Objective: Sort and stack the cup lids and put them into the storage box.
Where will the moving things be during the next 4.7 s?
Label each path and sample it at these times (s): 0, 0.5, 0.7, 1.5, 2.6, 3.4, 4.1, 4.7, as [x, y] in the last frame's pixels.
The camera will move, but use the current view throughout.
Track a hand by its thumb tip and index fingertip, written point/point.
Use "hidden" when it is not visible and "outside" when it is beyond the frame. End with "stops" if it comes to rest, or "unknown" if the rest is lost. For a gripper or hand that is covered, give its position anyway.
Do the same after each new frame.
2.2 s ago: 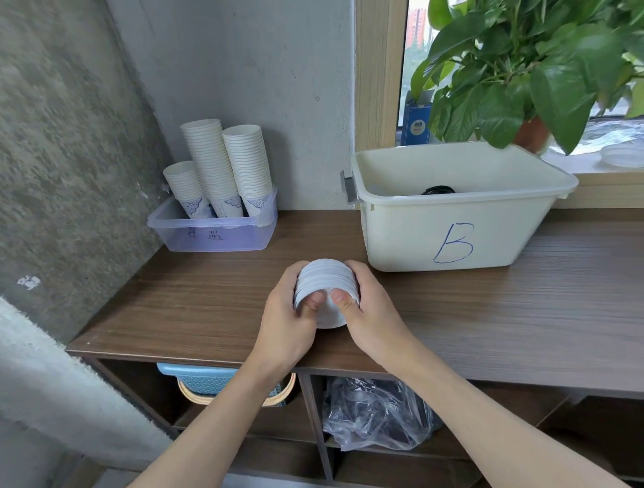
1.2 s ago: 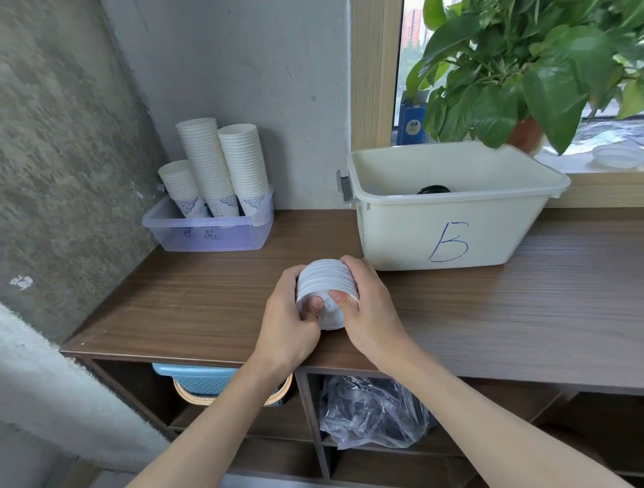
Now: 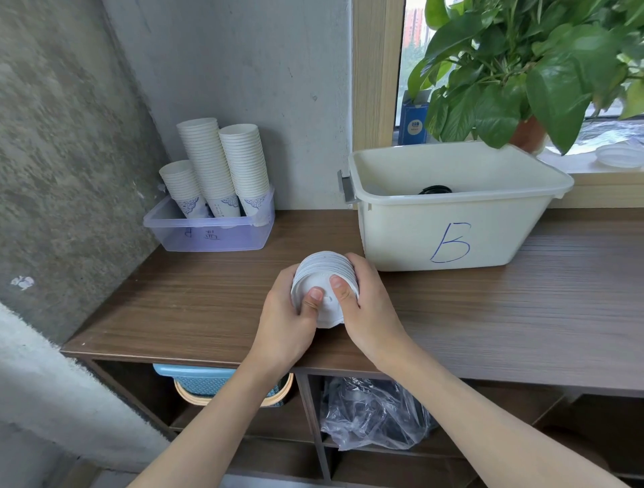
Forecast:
left hand: [321, 287]/[317, 268] [323, 284]/[317, 268] [322, 285]/[315, 272] [321, 286]/[314, 265] [326, 281]/[322, 268] [319, 294]/[312, 276] [334, 291]/[317, 262] [326, 277]/[320, 259]
right hand: [334, 275]/[339, 255] [331, 275]/[334, 272] [332, 275]/[335, 273] [331, 276]/[332, 264] [328, 277]/[331, 262] [329, 284]/[330, 263] [334, 272]/[330, 262] [408, 213]/[405, 193]

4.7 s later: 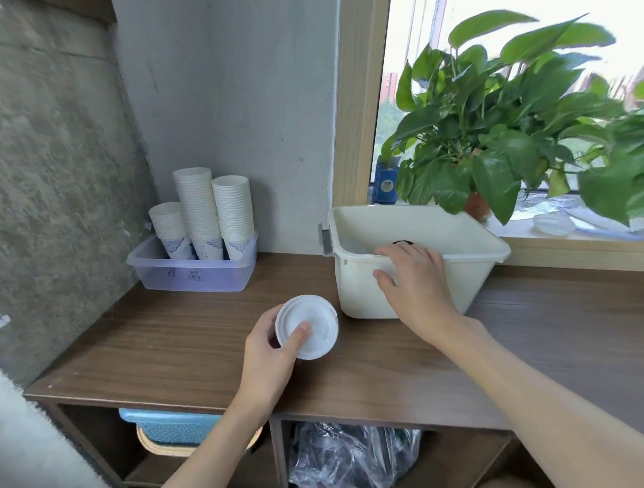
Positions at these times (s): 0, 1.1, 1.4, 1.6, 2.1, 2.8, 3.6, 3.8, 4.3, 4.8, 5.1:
stack of white cup lids: [307, 326] [291, 322] [291, 322] [292, 323] [293, 339] [295, 348] [302, 343] [303, 345] [302, 348] [301, 349] [295, 345]
white cup lid: hidden [340, 260] [343, 260] [345, 256] [326, 276] [295, 347] hidden hidden hidden hidden hidden
cream storage box marked B: [415, 262] [406, 278] stops
left hand: [304, 324]/[299, 306] [295, 319]/[281, 302] [293, 319]/[282, 301] [294, 318]/[282, 300] [294, 333]/[285, 306] [298, 338]/[284, 310] [300, 344]/[291, 313] [297, 341]/[290, 314] [296, 346]/[291, 323] [301, 346]/[293, 324] [292, 335]/[286, 316]
right hand: [378, 269]/[376, 252] [331, 252]/[323, 234] [339, 255]/[326, 245] [337, 246]/[340, 243] [332, 252]/[332, 244] [299, 324]/[297, 315] [300, 341]/[314, 308] [301, 339]/[312, 309] [303, 343]/[309, 316] [302, 341]/[308, 322] [300, 338]/[309, 305]

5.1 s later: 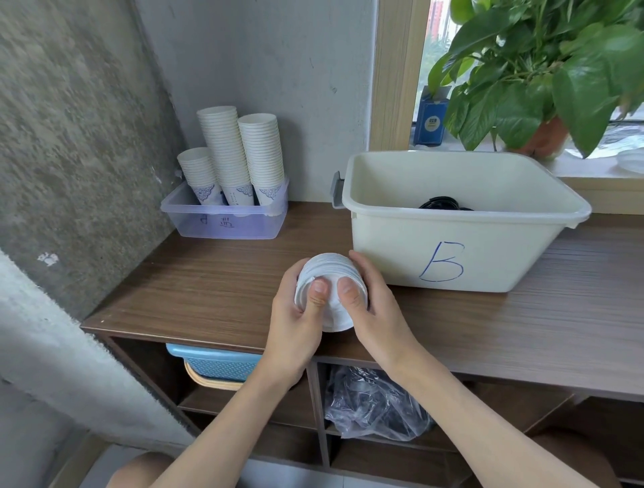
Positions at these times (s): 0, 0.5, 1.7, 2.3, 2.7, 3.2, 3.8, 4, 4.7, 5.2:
left hand: [328, 277]/[320, 260] [337, 282]/[322, 260] [333, 286]/[322, 264] [324, 291]/[320, 268] [334, 287]/[326, 269] [321, 272]/[326, 262] [321, 274]/[326, 263] [320, 274]/[329, 265] [332, 279]/[330, 267] [319, 267]/[319, 261]
right hand: [337, 281]/[346, 249] [340, 285]/[345, 254] [338, 286]/[340, 260] [339, 290]/[342, 258] [343, 286]/[345, 260] [334, 279]/[338, 259] [340, 274]/[350, 250] [345, 273]/[348, 250] [344, 278]/[341, 255] [323, 286]/[335, 256]

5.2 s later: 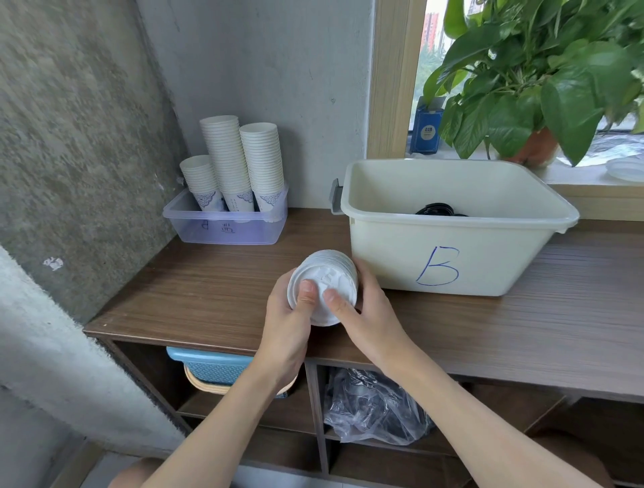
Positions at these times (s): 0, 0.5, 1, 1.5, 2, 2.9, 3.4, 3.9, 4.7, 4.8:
left hand: [319, 271]/[319, 266] [327, 270]/[325, 264] [322, 294]/[321, 269] [321, 279]/[310, 267] [322, 280]/[319, 264] [334, 282]/[321, 267] [332, 280]/[316, 262] [340, 291]/[330, 268] [340, 284]/[329, 265] [339, 282]/[330, 267]
right hand: [322, 290]/[334, 260] [326, 283]/[335, 255] [339, 291]/[346, 259] [320, 290]/[338, 255] [334, 281]/[339, 257] [331, 283]/[340, 255] [324, 286]/[345, 251] [334, 293]/[341, 266] stops

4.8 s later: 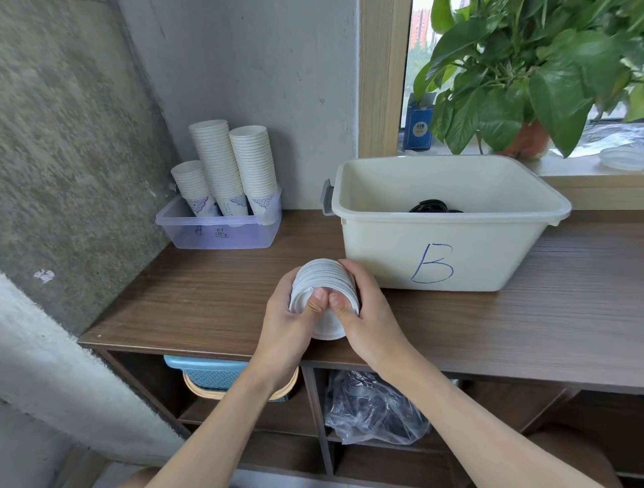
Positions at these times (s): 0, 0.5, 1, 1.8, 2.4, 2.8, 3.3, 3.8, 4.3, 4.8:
stack of white cup lids: [324, 295] [323, 295] [327, 294] [328, 296] [322, 294] [329, 297] [331, 296] [311, 183] [348, 164] [355, 178]
cream storage box marked B: [446, 221] [446, 221] [446, 221] [446, 221] [446, 221] [446, 221] [446, 221] [446, 221] [434, 234] [427, 247]
left hand: [331, 284]/[323, 269] [324, 288]/[319, 268] [332, 284]/[325, 266] [330, 282]/[317, 274] [320, 277]/[324, 271] [334, 284]/[325, 272] [332, 284]/[326, 272] [315, 164]/[319, 164] [352, 147]/[355, 162] [363, 159]/[353, 160]
right hand: [329, 292]/[333, 263] [324, 291]/[331, 263] [330, 292]/[333, 263] [330, 284]/[330, 264] [330, 281]/[324, 269] [333, 291]/[334, 271] [335, 286]/[334, 272] [398, 209]/[400, 188] [399, 242]/[421, 252] [418, 214]/[424, 210]

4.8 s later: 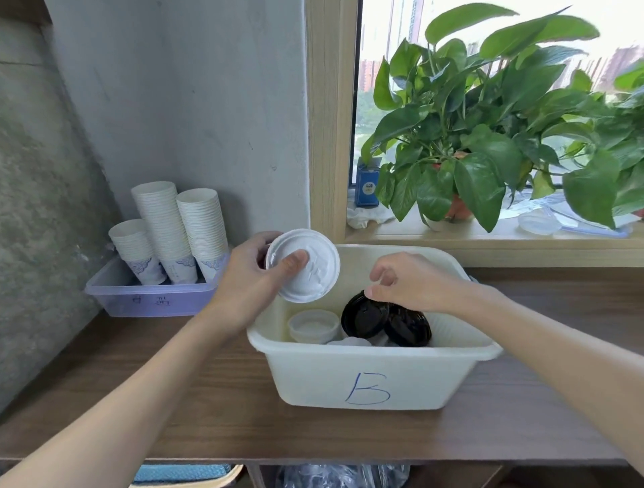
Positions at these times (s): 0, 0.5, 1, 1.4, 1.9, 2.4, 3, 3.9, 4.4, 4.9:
stack of white cup lids: [301, 265] [307, 272] [312, 275] [311, 276] [312, 278] [314, 280] [314, 280] [315, 283] [310, 275] [302, 258]
black cup lid: [364, 314] [363, 292] [521, 238] [513, 331] [502, 348] [502, 348] [502, 348] [502, 348] [502, 348] hidden
black cup lid: [408, 326] [408, 326] [408, 326] [408, 326] [408, 326] [408, 319] [401, 300] [508, 330] [513, 338] hidden
left hand: [307, 252]/[300, 242] [308, 258]/[299, 241] [324, 265]/[308, 244] [329, 270]/[310, 247] [322, 269]/[307, 248] [323, 271]/[304, 244] [324, 272]/[305, 246] [332, 278]/[310, 251] [318, 265]/[300, 244] [303, 252]/[275, 220]
right hand: [363, 291]/[370, 283] [376, 289]/[369, 284] [513, 247]/[519, 234] [512, 333]/[515, 319] [451, 258]/[451, 246] [395, 311]/[376, 295] [384, 281]/[392, 277] [516, 302]/[525, 318] [390, 265]/[391, 267] [318, 319]/[328, 319]

